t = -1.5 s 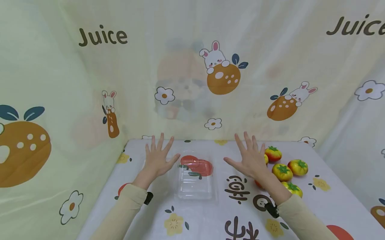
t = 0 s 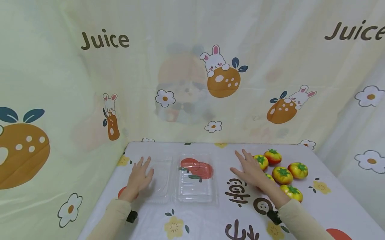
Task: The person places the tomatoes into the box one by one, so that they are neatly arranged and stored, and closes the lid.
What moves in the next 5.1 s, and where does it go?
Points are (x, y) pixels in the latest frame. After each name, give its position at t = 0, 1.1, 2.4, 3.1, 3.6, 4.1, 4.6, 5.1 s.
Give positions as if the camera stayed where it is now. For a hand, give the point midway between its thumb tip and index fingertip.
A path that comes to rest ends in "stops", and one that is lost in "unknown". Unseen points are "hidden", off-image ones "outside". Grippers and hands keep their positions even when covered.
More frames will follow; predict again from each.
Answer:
yellow-red tomato: (273, 157) (273, 157) (267, 155) (265, 148) (243, 145) (212, 148) (193, 157) (189, 163)
left hand: (159, 162) (150, 171) (147, 172) stops
right hand: (238, 159) (282, 149) (274, 151) (271, 144) (251, 140) (220, 143) (200, 153) (196, 159)

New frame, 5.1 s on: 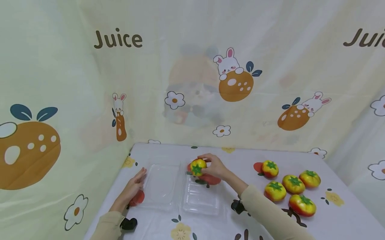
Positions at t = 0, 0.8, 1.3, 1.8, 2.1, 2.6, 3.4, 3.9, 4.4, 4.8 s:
right hand: (205, 163) (204, 163) (202, 164) (203, 162) (204, 162) (202, 163) (206, 160) (231, 148) unknown

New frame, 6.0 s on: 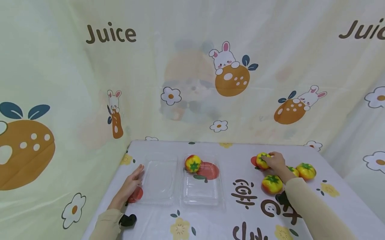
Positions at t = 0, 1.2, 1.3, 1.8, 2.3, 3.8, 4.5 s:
yellow-red tomato: (263, 161) (230, 154) (225, 155) (203, 166) (194, 174) (192, 179) (193, 180)
right hand: (271, 156) (236, 148) (231, 149) (209, 162) (200, 169) (201, 172) (208, 167)

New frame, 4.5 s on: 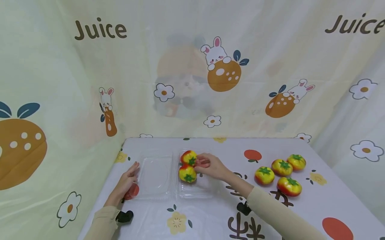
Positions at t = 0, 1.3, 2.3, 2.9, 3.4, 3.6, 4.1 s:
yellow-red tomato: (296, 162) (296, 162) (296, 162) (296, 162) (294, 161) (293, 161) (279, 147)
right hand: (202, 162) (271, 157) (310, 165) (307, 163) unknown

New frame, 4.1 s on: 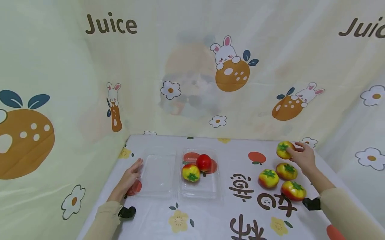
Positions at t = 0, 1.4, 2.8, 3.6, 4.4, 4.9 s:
yellow-red tomato: (286, 150) (190, 156) stops
right hand: (293, 145) (197, 151) (206, 158) (208, 158) (211, 151) (212, 150)

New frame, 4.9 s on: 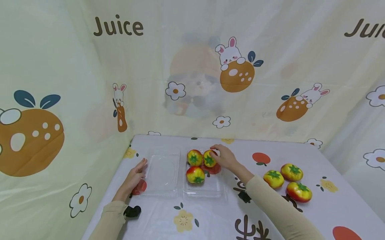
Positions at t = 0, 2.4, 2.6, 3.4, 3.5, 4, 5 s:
yellow-red tomato: (291, 173) (288, 167) (282, 159) (215, 169) (212, 173) (203, 181) (198, 183)
right hand: (216, 150) (292, 160) (284, 151) (223, 163) (219, 167) (211, 176) (207, 179)

